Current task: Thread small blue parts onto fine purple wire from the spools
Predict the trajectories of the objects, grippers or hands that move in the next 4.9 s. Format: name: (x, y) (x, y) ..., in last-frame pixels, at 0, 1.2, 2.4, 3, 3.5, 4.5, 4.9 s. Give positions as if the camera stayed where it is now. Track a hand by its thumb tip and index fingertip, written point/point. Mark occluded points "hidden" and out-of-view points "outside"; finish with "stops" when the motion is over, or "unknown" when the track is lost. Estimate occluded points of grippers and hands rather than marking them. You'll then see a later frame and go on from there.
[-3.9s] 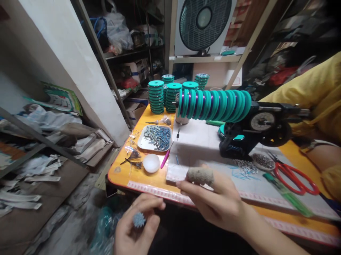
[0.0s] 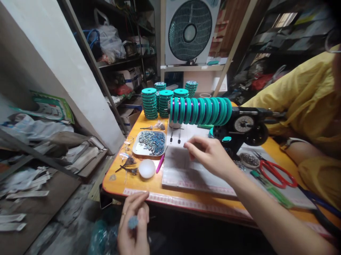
bundle of small blue-grey tubes: (133, 223) (141, 231) (156, 204) (160, 211) (165, 216) (162, 208) (164, 211)
left hand: (143, 207)/(148, 197) (150, 235)/(150, 253) (161, 203)/(163, 211) (163, 209)/(163, 225) (163, 213)/(168, 229) (168, 209)/(172, 214) (166, 211)/(168, 228)
right hand: (185, 146)/(188, 156) (163, 227)/(165, 234) (182, 208)/(178, 208) (179, 210)/(175, 211) (176, 212)/(171, 211) (181, 206)/(179, 208) (178, 207)/(175, 214)

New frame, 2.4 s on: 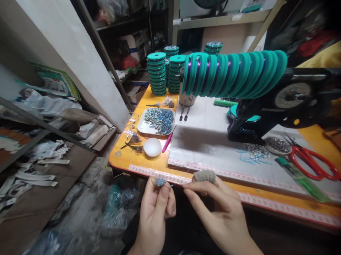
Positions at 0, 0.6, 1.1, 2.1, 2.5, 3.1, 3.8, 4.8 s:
bundle of small blue-grey tubes: (160, 183) (165, 190) (169, 196) (166, 188) (168, 190) (163, 199) (168, 201) (113, 150)
fine purple wire: (179, 186) (177, 189) hidden hidden hidden (177, 197) (178, 199) (181, 199)
left hand: (166, 183)/(168, 190) (167, 189)/(167, 203) (167, 193)/(172, 207) (173, 190)/(177, 194) (171, 191)/(172, 205) (163, 195)/(167, 209) (167, 197)/(171, 210) (124, 144)/(129, 144)
right hand: (189, 190)/(184, 190) (186, 192)/(181, 193) (182, 193)/(177, 194) (188, 188)/(185, 191) (184, 189)/(180, 195) (188, 198)/(181, 201) (188, 198)/(181, 198) (193, 198)/(190, 203)

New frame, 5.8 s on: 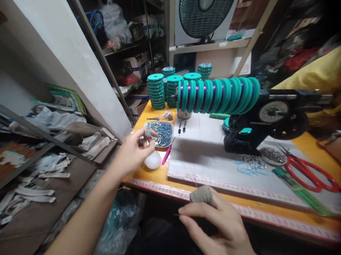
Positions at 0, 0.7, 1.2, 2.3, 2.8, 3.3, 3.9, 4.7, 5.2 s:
bundle of small blue-grey tubes: (148, 133) (148, 197) (150, 219) (154, 220) (149, 212) (145, 203) (171, 199) (160, 205) (164, 208)
fine purple wire: (176, 215) hidden hidden hidden hidden hidden hidden (175, 206) (177, 208)
left hand: (154, 143)/(156, 141) (179, 198)/(173, 201) (177, 202)/(178, 207) (178, 224)/(181, 235) unknown
right hand: (187, 211)/(182, 215) (186, 199)/(189, 212) (184, 199)/(183, 208) (191, 204)/(184, 210) (192, 141)/(176, 135) (177, 214)/(169, 215) (178, 197)/(173, 200) (182, 206)/(178, 205) (181, 206)/(177, 204)

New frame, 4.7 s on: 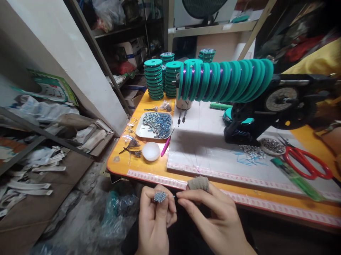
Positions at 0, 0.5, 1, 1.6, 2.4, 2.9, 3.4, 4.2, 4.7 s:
bundle of small blue-grey tubes: (160, 197) (164, 199) (151, 196) (127, 194) (132, 210) (160, 184) (161, 190) (162, 196) (164, 195)
fine purple wire: (175, 197) (177, 200) (171, 205) (164, 197) (168, 190) (170, 185) (171, 188) (173, 196) (175, 197)
left hand: (163, 193)/(164, 206) (166, 195)/(167, 209) (156, 193)/(157, 206) (138, 189)/(137, 198) (135, 194)/(133, 204) (168, 188)/(169, 190) (168, 189)/(167, 200) (165, 193)/(163, 211) (167, 194)/(163, 210)
right hand: (182, 197)/(178, 197) (182, 197)/(177, 196) (182, 204)/(181, 213) (180, 200)/(171, 194) (199, 196)/(194, 211) (183, 191)/(172, 189) (182, 190)/(175, 192) (185, 200)/(174, 197) (187, 197)/(176, 197)

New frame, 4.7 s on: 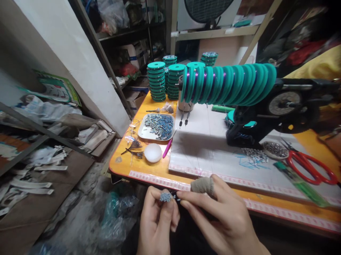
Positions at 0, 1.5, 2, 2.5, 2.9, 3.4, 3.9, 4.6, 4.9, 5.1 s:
bundle of small blue-grey tubes: (166, 197) (174, 202) (163, 203) (168, 201) (168, 207) (169, 207) (164, 201) (133, 154) (139, 148) (143, 144)
fine purple wire: (177, 199) hidden (178, 202) hidden hidden hidden (179, 209) (181, 202) (181, 203) (189, 207)
left hand: (169, 196)/(165, 212) (180, 201)/(173, 214) (167, 199)/(169, 213) (172, 199)/(173, 210) (167, 205)/(172, 215) (168, 204)/(173, 216) (166, 198)/(168, 211) (138, 154)/(149, 153) (150, 131)/(151, 132) (157, 131)/(154, 131)
right hand: (189, 199)/(178, 199) (185, 199)/(178, 204) (187, 200)/(179, 204) (190, 201)/(182, 206) (191, 202)/(182, 208) (191, 202)/(182, 206) (189, 204)/(186, 215) (193, 203)/(187, 205) (195, 202)/(189, 207) (200, 203)/(198, 211)

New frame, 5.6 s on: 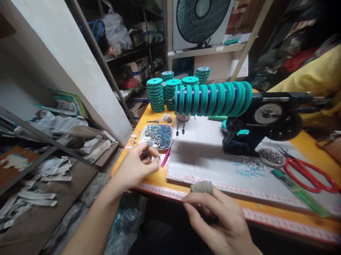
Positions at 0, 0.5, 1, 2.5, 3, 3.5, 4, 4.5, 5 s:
bundle of small blue-grey tubes: (149, 145) (150, 189) (155, 190) (151, 201) (151, 202) (156, 203) (155, 207) (148, 195) (149, 197)
fine purple wire: (179, 200) (177, 211) (185, 216) hidden hidden hidden hidden (186, 207) (183, 206)
small blue sleeve part: hidden (172, 208) (177, 211) (176, 207) (177, 210) (178, 210) (180, 213) (175, 205) (176, 205)
left hand: (158, 157)/(155, 158) (170, 207)/(168, 204) (176, 210)/(175, 209) (176, 206)/(173, 208) (175, 208)/(172, 211) (177, 211)/(173, 212) (185, 212)/(180, 214) (175, 204)/(173, 204) (177, 203)/(173, 205)
right hand: (190, 201)/(185, 205) (188, 210)/(182, 215) (195, 218)/(193, 228) (187, 208)/(177, 204) (190, 210)/(177, 207) (190, 210)/(177, 206) (188, 210)/(175, 210) (188, 209)/(180, 199) (187, 210)/(182, 207)

